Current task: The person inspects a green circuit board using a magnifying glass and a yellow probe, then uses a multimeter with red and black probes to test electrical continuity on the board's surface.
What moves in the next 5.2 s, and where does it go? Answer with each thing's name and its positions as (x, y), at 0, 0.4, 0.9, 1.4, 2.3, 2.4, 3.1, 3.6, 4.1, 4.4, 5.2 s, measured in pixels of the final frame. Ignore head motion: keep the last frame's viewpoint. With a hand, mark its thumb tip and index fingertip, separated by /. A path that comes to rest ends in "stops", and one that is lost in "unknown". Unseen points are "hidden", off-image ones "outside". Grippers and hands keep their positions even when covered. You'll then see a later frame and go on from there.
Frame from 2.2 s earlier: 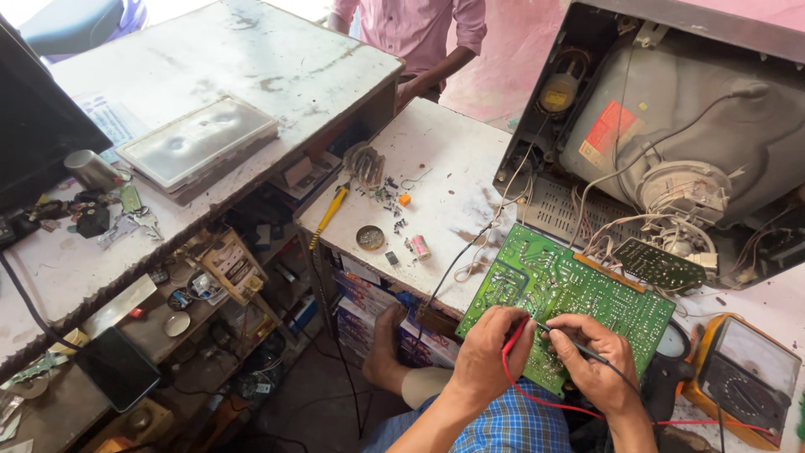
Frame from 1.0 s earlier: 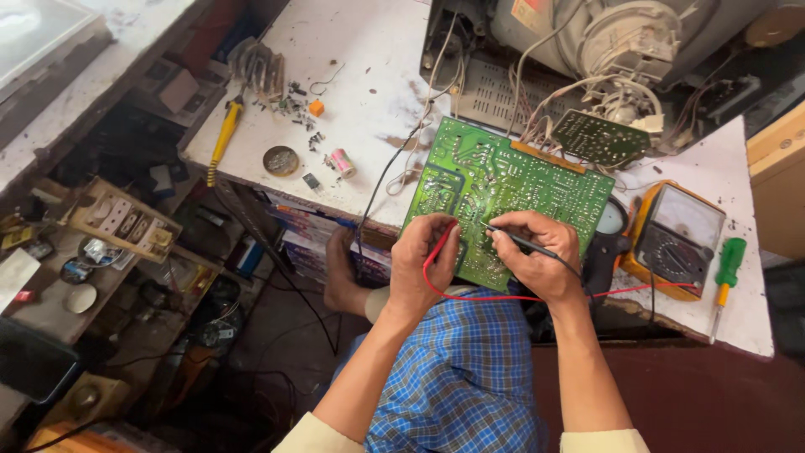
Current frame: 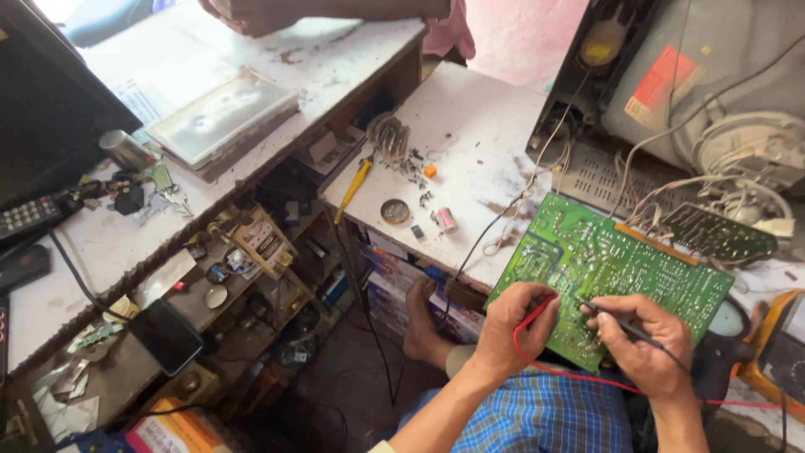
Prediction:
red multimeter probe: (535, 313) (531, 318) (535, 315) (532, 316) (519, 318) (520, 318) (520, 323) (517, 318) (517, 319) (523, 320) hidden
black multimeter probe: (619, 323) (623, 323) (621, 332) (617, 334) (609, 334) (610, 334) (615, 337) (609, 335) (611, 334) (616, 339) hidden
left hand: (555, 304)/(548, 292) (554, 308)/(548, 296) (556, 305)/(552, 293) (554, 306)/(550, 294) (543, 307)/(536, 298) (543, 308)/(537, 298) (548, 309)/(543, 298) (540, 308)/(534, 299) (542, 309)/(536, 299) (539, 313)/(541, 299) (588, 422)/(573, 371)
right hand: (602, 318)/(598, 304) (601, 313)/(604, 302) (593, 309)/(601, 315) (585, 311)/(594, 316) (586, 313)/(604, 329) (584, 313)/(602, 330) (580, 324)/(586, 325) (584, 314)/(602, 330) (585, 311)/(606, 331) (579, 321)/(585, 325) (424, 331)/(433, 305)

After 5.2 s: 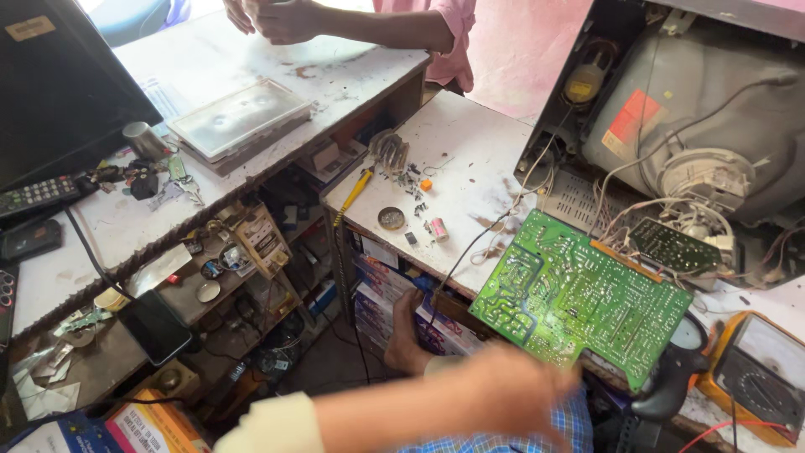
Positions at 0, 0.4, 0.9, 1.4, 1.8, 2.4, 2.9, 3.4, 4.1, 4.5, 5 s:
yellow analog multimeter: (758, 374) (758, 374) (758, 374) (758, 374) (758, 374) (758, 374) (758, 374) (758, 374) (758, 374) (758, 374) outside
left hand: (553, 412)/(542, 367) (469, 188)/(511, 96) (372, 447)/(373, 425) (374, 432)/(369, 403) (427, 433)/(426, 400) (486, 438)/(500, 412) outside/(581, 438) (403, 348)/(469, 355) outside/(514, 440) outside/(520, 444) outside/(524, 436)
right hand: (407, 335)/(417, 311) (379, 322)/(399, 282) (379, 327)/(408, 272) (378, 319)/(407, 269) (374, 316)/(400, 265) (419, 353)/(438, 311) (493, 418)/(508, 377) (422, 438)/(439, 390) outside (723, 409)/(759, 414) (755, 372)/outside

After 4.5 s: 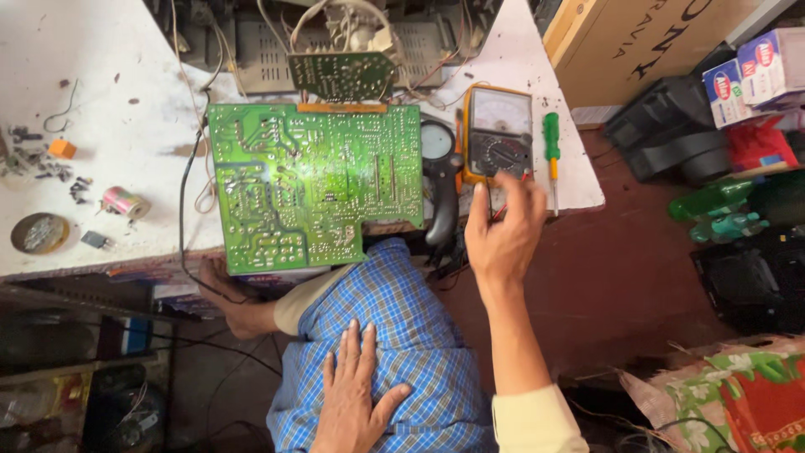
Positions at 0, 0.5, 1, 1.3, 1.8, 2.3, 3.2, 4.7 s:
yellow analog multimeter: (499, 135) (518, 115) stops
black magnifying glass: (439, 172) (439, 172) (439, 172) (439, 172) (439, 172) (442, 170) (296, 404) (272, 361)
small slim screwdriver: hidden hidden hidden (460, 66) (499, 223) (332, 373) hidden (294, 354)
orange toothbrush: (459, 145) (459, 145) (459, 145) (459, 145) (459, 145) (459, 145) (459, 145) (455, 211)
left hand: (413, 386)/(368, 324) (417, 375)/(370, 314) (422, 371)/(369, 310) (419, 370)/(367, 312) (403, 364)/(370, 323) (329, 353)/(344, 349) (314, 389)/(323, 379) (299, 354)/(307, 343)
right hand: (477, 187)/(498, 173) (487, 135)/(518, 111) (430, 107)/(436, 108) (447, 93)/(448, 76) (504, 243)/(507, 242) (440, 210)/(472, 189) (416, 305)/(407, 302) (465, 234)/(468, 249)

